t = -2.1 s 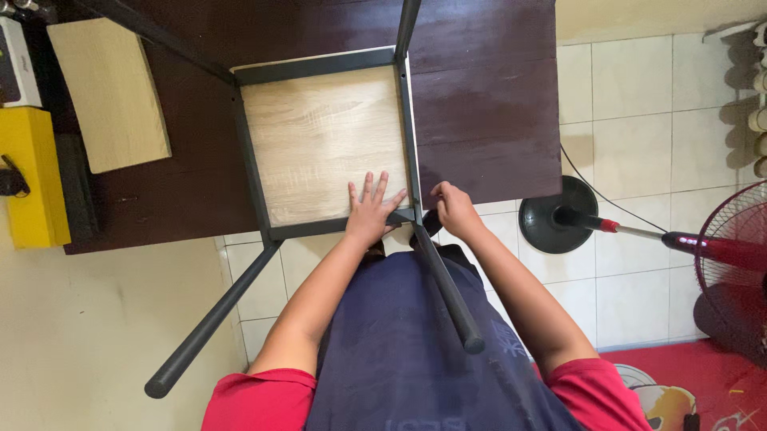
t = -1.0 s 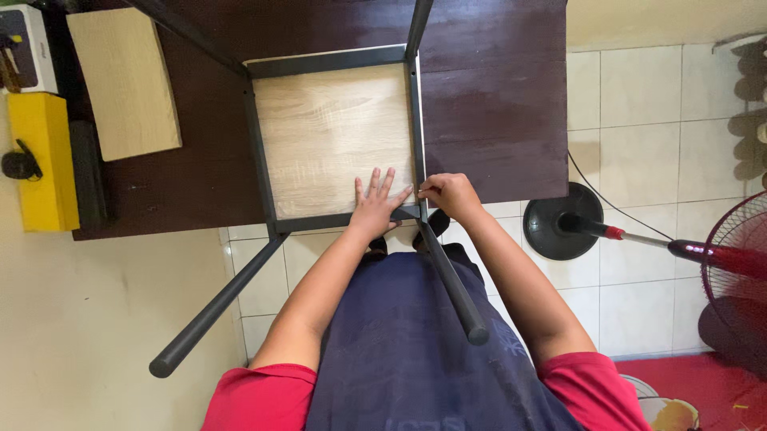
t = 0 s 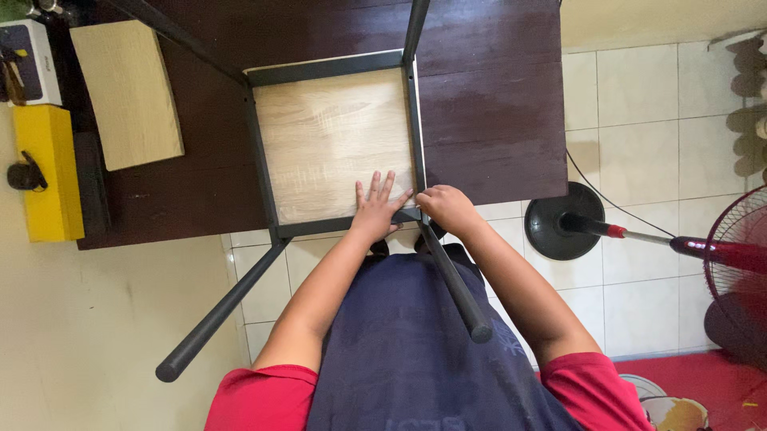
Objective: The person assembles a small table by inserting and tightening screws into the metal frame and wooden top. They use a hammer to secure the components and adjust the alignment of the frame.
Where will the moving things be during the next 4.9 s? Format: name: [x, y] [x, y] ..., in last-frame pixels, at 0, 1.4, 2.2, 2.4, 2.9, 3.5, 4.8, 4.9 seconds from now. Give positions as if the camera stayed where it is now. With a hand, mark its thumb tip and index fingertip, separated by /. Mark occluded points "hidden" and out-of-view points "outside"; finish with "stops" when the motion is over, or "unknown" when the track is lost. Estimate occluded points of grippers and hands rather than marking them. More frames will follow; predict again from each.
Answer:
right hand: [421, 207]/[422, 204] [423, 203]/[419, 193] [417, 210]/[426, 207] [415, 208]/[424, 211] [426, 216]/[417, 211] [434, 222]/[431, 216] [434, 212]/[418, 209] [433, 208]/[416, 208]

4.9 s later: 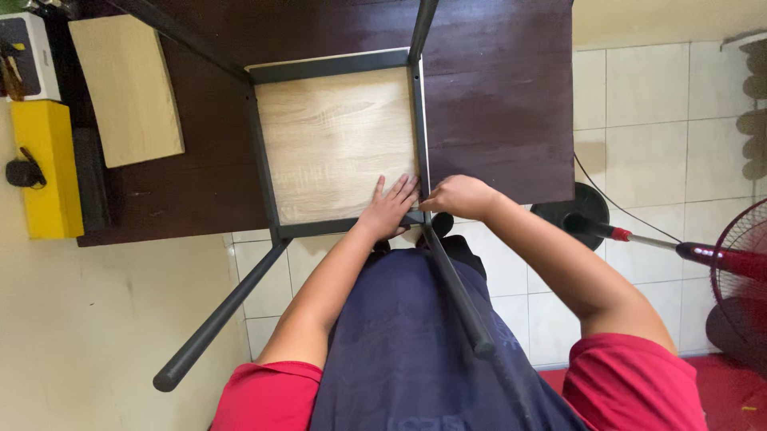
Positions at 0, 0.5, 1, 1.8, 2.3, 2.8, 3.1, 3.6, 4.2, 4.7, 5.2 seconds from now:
left hand: [404, 232]/[416, 191] [402, 232]/[417, 190] [403, 232]/[418, 191] [416, 232]/[414, 188] [310, 172]/[264, 160] [306, 175]/[265, 173] [307, 174]/[266, 170] [306, 175]/[268, 172] [394, 202]/[379, 160] [394, 225]/[415, 190] [397, 217]/[410, 193]
right hand: [438, 208]/[420, 207] [427, 207]/[429, 204] [427, 205]/[435, 211] [434, 194]/[452, 190] [433, 177]/[448, 180] [423, 178]/[441, 180] [425, 178]/[444, 179] [425, 179]/[441, 180] [450, 189]/[457, 180] [439, 193]/[443, 184] [440, 194]/[444, 183]

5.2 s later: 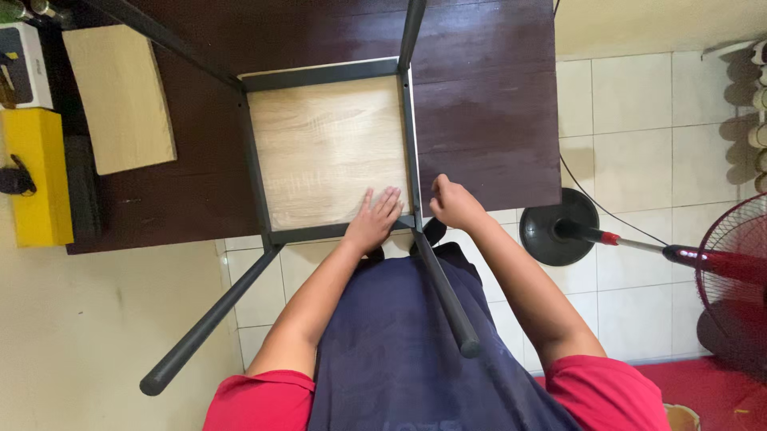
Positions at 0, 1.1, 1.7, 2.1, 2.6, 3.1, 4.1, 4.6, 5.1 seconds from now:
right hand: [432, 199]/[436, 189] [424, 212]/[415, 206] [427, 215]/[420, 212] [425, 213]/[416, 213] [420, 218]/[421, 216] [407, 210]/[408, 212] [418, 193]/[420, 194] [420, 213]/[432, 210] [410, 216]/[417, 198]

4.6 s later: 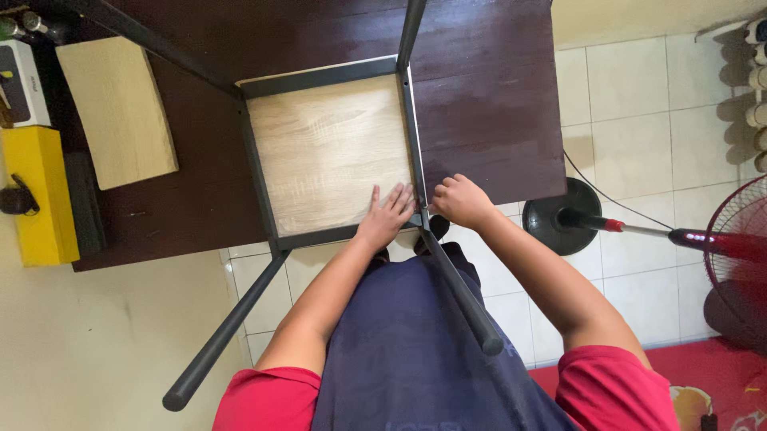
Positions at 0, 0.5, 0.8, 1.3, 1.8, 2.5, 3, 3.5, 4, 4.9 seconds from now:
right hand: [432, 211]/[444, 206] [422, 213]/[428, 196] [425, 216]/[417, 204] [423, 219]/[420, 213] [427, 191]/[431, 188] [429, 211]/[434, 205] [418, 226]/[418, 216] [435, 198]/[436, 195] [428, 203]/[426, 196] [425, 209]/[423, 204]

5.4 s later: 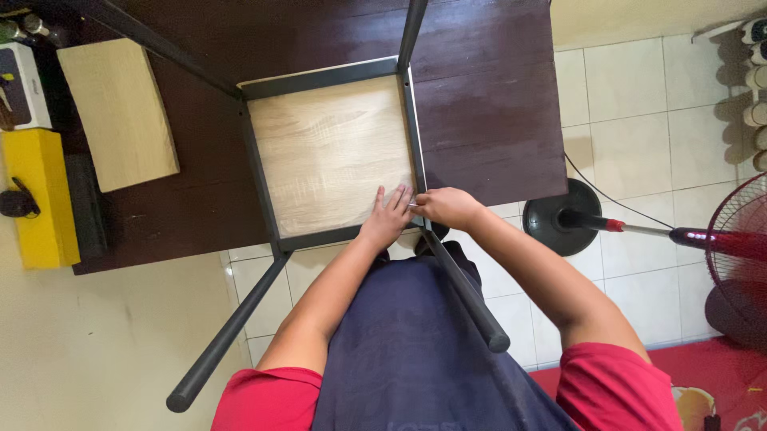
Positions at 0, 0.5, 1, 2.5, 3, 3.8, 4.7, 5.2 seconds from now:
left hand: [403, 221]/[412, 206] [405, 219]/[412, 206] [404, 215]/[409, 206] [398, 219]/[416, 201] [388, 216]/[404, 198] stops
right hand: [427, 213]/[412, 210] [426, 213]/[423, 208] [427, 210]/[429, 206] [419, 214]/[425, 212] [417, 207]/[411, 198] [417, 197]/[409, 194] [412, 205]/[408, 199] [413, 194]/[407, 189]

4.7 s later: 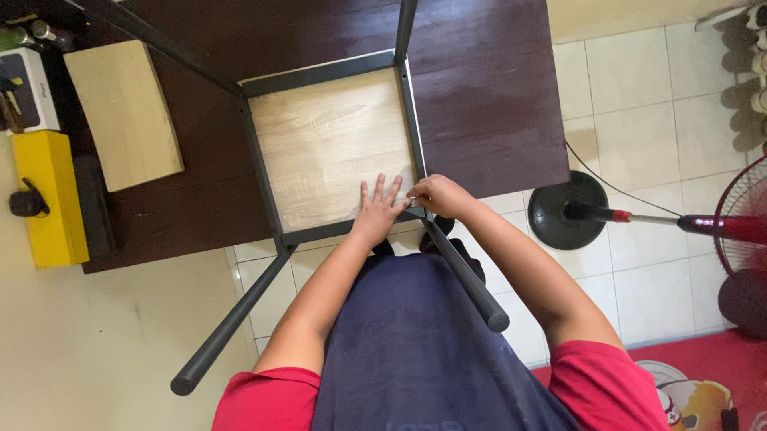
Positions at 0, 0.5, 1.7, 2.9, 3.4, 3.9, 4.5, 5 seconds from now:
small table with black metal frame and wooden top: [332, 148] [332, 148] [347, 157] [345, 158] [347, 163] [347, 163] [345, 162] [336, 163]
left hand: [390, 212]/[409, 198] [392, 211]/[415, 194] [316, 184]/[268, 180] [324, 186]/[254, 175] [325, 187]/[261, 177] [325, 186]/[261, 178] [420, 237]/[414, 174] [409, 204]/[408, 162]
right hand: [414, 202]/[410, 196] [415, 191]/[408, 186] [421, 160]/[439, 167] [414, 152]/[441, 159] [416, 142]/[435, 148] [419, 146]/[434, 147] [415, 146]/[429, 150] [409, 160]/[426, 159]

